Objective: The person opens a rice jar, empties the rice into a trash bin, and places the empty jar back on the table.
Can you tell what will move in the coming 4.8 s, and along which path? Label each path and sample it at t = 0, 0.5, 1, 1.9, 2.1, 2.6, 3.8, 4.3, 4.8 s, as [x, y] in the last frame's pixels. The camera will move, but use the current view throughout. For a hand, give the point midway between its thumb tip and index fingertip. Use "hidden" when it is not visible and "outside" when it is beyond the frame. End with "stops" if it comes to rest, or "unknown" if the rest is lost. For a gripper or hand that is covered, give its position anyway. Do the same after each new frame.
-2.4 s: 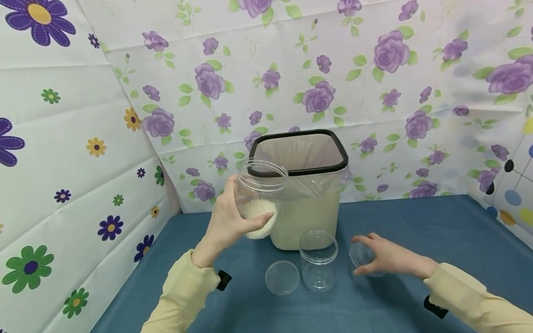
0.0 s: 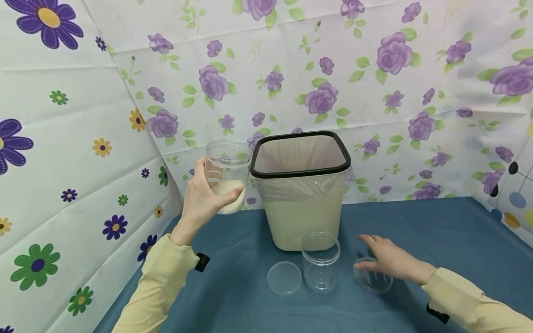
clear plastic rice jar: [227, 178] [225, 177] [223, 175] [223, 170] [224, 168] [225, 166] [226, 157] [229, 154] [232, 149]
left hand: [225, 173] [224, 174] [221, 171] [221, 168] [223, 167] [222, 166] [225, 157] [228, 152] [230, 151]
right hand: [351, 249] [362, 203] [362, 172] [348, 148] [344, 145] [335, 140] [337, 153] stops

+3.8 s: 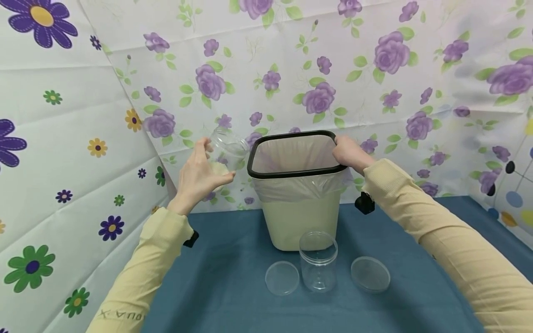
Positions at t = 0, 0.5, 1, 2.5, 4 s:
clear plastic rice jar: [223, 157] [226, 154] [229, 149] [238, 144] [244, 143]
left hand: [221, 157] [225, 152] [227, 151] [237, 145] [244, 145]

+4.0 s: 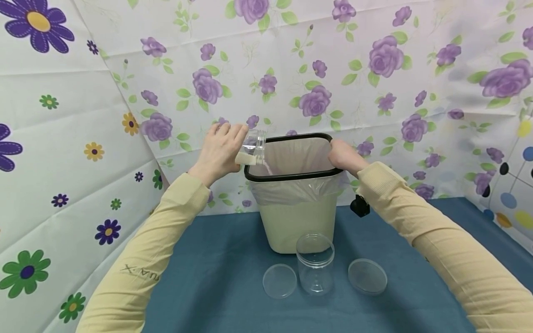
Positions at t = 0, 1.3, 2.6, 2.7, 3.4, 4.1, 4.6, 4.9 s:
clear plastic rice jar: [241, 146] [249, 146] [263, 144] [264, 144] [265, 144] [270, 145] stops
left hand: [240, 148] [245, 147] [265, 146] [267, 146] [267, 145] [273, 146] [272, 145] [274, 140]

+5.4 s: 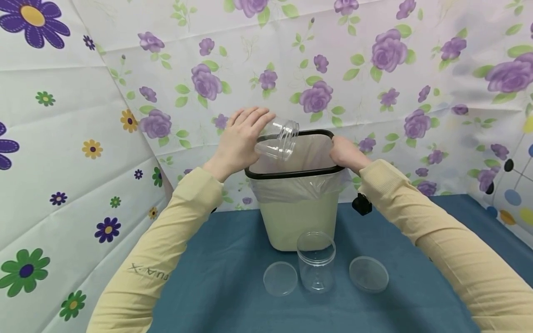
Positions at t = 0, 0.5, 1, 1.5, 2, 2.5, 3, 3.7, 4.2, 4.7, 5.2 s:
clear plastic rice jar: [272, 137] [270, 127] [268, 135] [262, 139] [249, 150] [231, 156] [222, 171] [221, 201] [229, 222] [235, 239] [238, 251]
left hand: [260, 132] [263, 129] [264, 133] [258, 136] [246, 150] [230, 155] [221, 171] [218, 204] [227, 220] [231, 236] [235, 248]

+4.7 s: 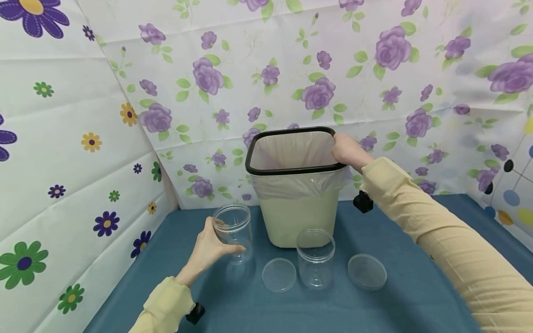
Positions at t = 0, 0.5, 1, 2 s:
clear plastic rice jar: [235, 235] [238, 247] [240, 255] [240, 261]
left hand: [231, 233] [235, 245] [236, 252] [238, 259]

